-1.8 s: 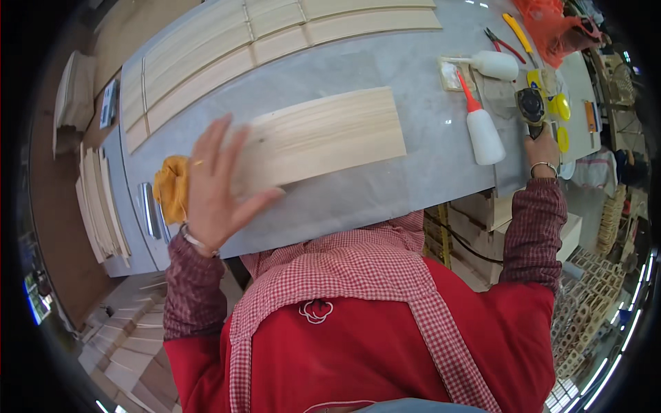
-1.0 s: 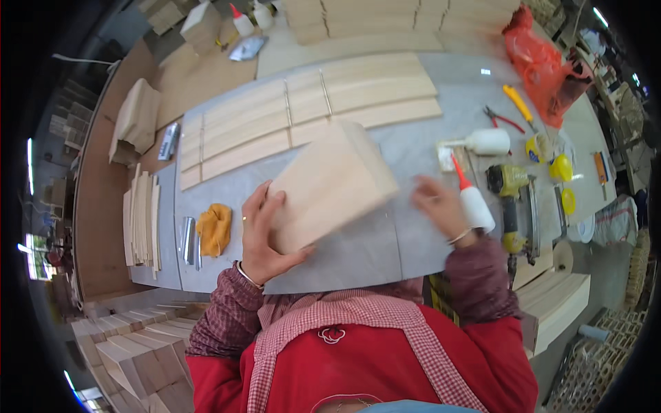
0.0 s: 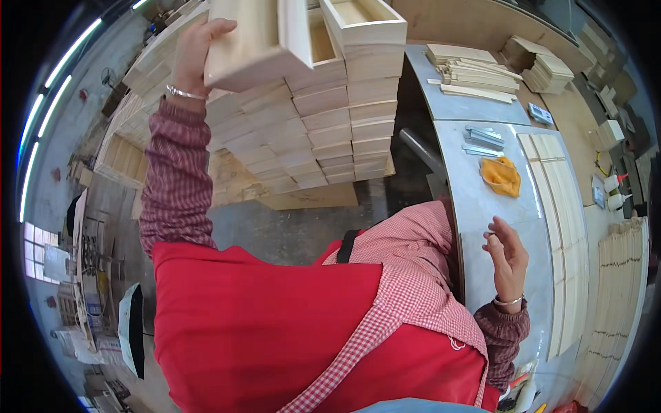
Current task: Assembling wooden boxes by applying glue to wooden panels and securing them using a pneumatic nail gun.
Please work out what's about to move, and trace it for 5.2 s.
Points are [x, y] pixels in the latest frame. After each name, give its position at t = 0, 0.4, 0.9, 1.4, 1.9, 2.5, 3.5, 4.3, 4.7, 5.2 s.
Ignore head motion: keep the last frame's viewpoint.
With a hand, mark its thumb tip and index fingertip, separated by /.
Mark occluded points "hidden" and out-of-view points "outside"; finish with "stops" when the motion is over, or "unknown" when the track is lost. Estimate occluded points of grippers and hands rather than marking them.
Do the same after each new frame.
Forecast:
wooden box with bottom: [258, 41] [295, 30] [294, 21] [428, 27] [312, 22] [321, 11] hidden hidden hidden hidden
grooved wooden strip that folds into a frame: [547, 232] [547, 232] [547, 232] [547, 232] [547, 232] [547, 232] [545, 271] [538, 276] [512, 282] [510, 277]
left hand: [242, 24]/[245, 15] [273, 24]/[275, 25] [262, 21]/[266, 20] [491, 95]/[506, 87] [299, 32]/[292, 27] [289, 31]/[286, 21] [549, 209]/[558, 201] [526, 147]/[526, 156] [509, 151]/[506, 153] [496, 161]/[497, 159]
right hand: [493, 241]/[498, 219] [492, 277]/[496, 263] [484, 291]/[486, 280] [492, 314]/[494, 305] [503, 310]/[502, 303] [498, 310]/[498, 303] [559, 315]/[556, 311] [545, 327]/[542, 322] [508, 366]/[508, 362] [516, 350]/[527, 349]

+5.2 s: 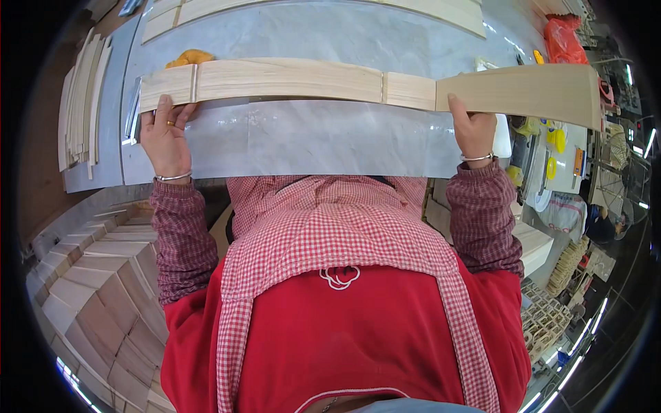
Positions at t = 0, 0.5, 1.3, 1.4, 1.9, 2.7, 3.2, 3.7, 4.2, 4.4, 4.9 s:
yellow pneumatic nail gun: [523, 142] [523, 142] [523, 142] [523, 142] [523, 142] [523, 142] [527, 129] [526, 125] [560, 103] [462, 17] [328, 3]
grooved wooden strip that folds into a frame: [346, 83] [315, 91] [307, 85] [306, 86] [301, 85] [307, 84] [340, 81] [323, 85] [296, 89] [289, 90] [275, 89]
left hand: [163, 98]/[163, 91] [237, 106]/[217, 84] [258, 114]/[250, 57] [260, 116]/[252, 59] [269, 117]/[256, 57] [269, 116]/[262, 59] [263, 119]/[257, 63] [267, 116]/[260, 57] [273, 108]/[262, 57] [277, 112]/[267, 58] [279, 113]/[270, 57]
right hand: [462, 100]/[469, 80] [424, 87]/[420, 39] [381, 113]/[376, 58] [382, 112]/[378, 58] [385, 112]/[381, 59] [380, 117]/[378, 61] [513, 139]/[529, 124] [531, 149]/[539, 144] [562, 145]/[563, 131] [478, 102]/[475, 75] [357, 83]/[383, 83]

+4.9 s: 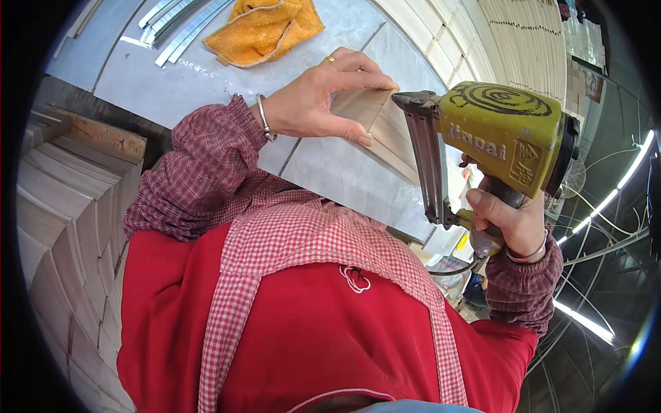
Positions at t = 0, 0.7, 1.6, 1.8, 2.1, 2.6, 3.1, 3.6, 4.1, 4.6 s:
yellow pneumatic nail gun: [494, 145] [490, 157] [481, 172] [481, 174] [483, 174] [479, 178] [481, 170] [506, 219] [470, 209] [461, 203]
grooved wooden strip that folds into a frame: [386, 129] hidden [385, 118] [384, 117] [384, 118] [381, 125] [374, 133] [421, 134] [400, 120] [393, 120]
right hand: [469, 195]/[475, 201] [466, 220]/[467, 195] [456, 236]/[463, 194] [454, 237]/[461, 194] [460, 234]/[467, 194] [471, 227]/[468, 201] [474, 233]/[479, 204] [491, 236]/[493, 235] [456, 224]/[464, 220] [447, 210]/[462, 210]

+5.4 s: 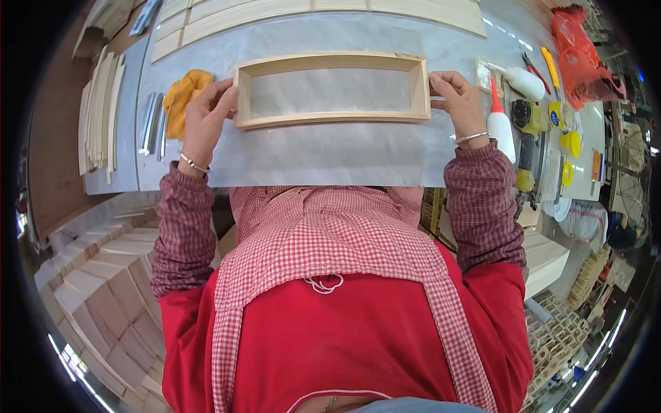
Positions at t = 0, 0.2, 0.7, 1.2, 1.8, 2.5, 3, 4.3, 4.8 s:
white glue bottle with red nozzle: [500, 130] [500, 130] [495, 128] [516, 95] [338, 66] [335, 56] [333, 21] [489, 75] [505, 90]
left hand: [234, 90]/[238, 84] [232, 94]/[236, 85] [207, 134]/[210, 118] [203, 137]/[208, 124] [206, 140]/[208, 128] [208, 140]/[208, 126] [209, 144]/[210, 129] [202, 143]/[206, 128] [199, 143]/[202, 129]
right hand: [434, 78]/[428, 79] [441, 86]/[437, 84] [484, 141]/[504, 129] [549, 104]/[537, 86] [351, 40]/[359, 30] [347, 34]/[360, 19] [345, 2]/outside [508, 70]/[515, 64] [523, 90]/[529, 83]

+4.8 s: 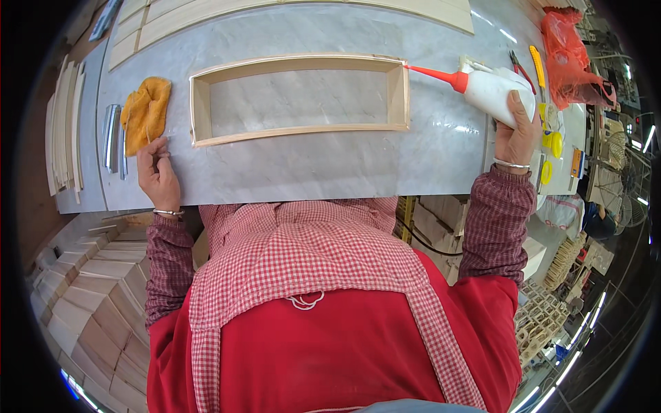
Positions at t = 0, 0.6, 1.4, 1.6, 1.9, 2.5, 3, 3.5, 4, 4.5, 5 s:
white glue bottle with red nozzle: [494, 93] [489, 142] [331, 82] [341, 84] [386, 97] [477, 147] [501, 149] [484, 139] stops
flat rectangular wooden panel: hidden hidden hidden hidden hidden hidden hidden [524, 262] [521, 255] [566, 214] [283, 164]
left hand: [162, 155]/[164, 140] [161, 153]/[163, 139] [169, 150]/[168, 135] [169, 149]/[169, 134] [169, 149]/[168, 134] [166, 150]/[165, 134] [160, 152]/[161, 137] [156, 149]/[159, 132] [156, 145]/[159, 130] [146, 145]/[141, 126] [275, 228]/[311, 146]
right hand: [512, 94]/[519, 86] [512, 147]/[516, 131] [323, 70]/[339, 44] [333, 72]/[349, 47] [391, 90]/[404, 64] [497, 151]/[507, 134] [522, 158]/[527, 151] [503, 155]/[519, 161] [515, 254]/[521, 269] [527, 229]/[551, 228] [327, 225]/[307, 192]

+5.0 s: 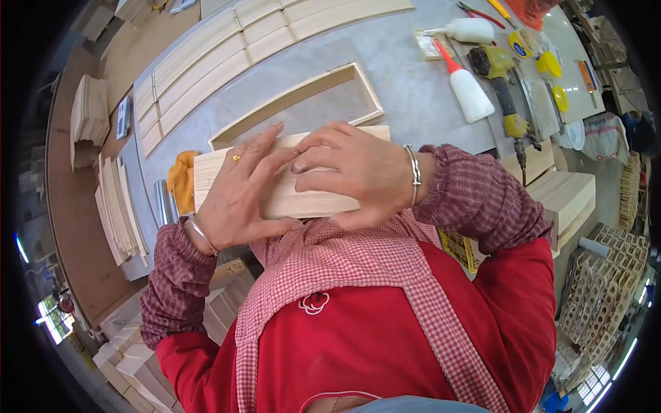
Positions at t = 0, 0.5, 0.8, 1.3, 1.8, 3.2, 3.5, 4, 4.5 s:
flat rectangular wooden panel: [289, 173] [293, 112] [312, 107] [309, 112] [310, 109] [310, 108] [310, 109] [311, 113] [302, 113]
left hand: [297, 224]/[300, 151] [291, 155]/[287, 96] [311, 145]/[316, 92] [307, 150]/[311, 99] [308, 153]/[308, 100] [340, 140]/[339, 81] [340, 140]/[341, 83] [342, 135]/[340, 80] [349, 127]/[345, 74]
right hand: [337, 210]/[307, 185] [402, 120]/[401, 103] [391, 124]/[390, 109] [387, 121]/[387, 112] [387, 120]/[387, 115] [367, 102]/[364, 84] [369, 105]/[364, 86] [387, 129]/[380, 112] [440, 104]/[439, 88]

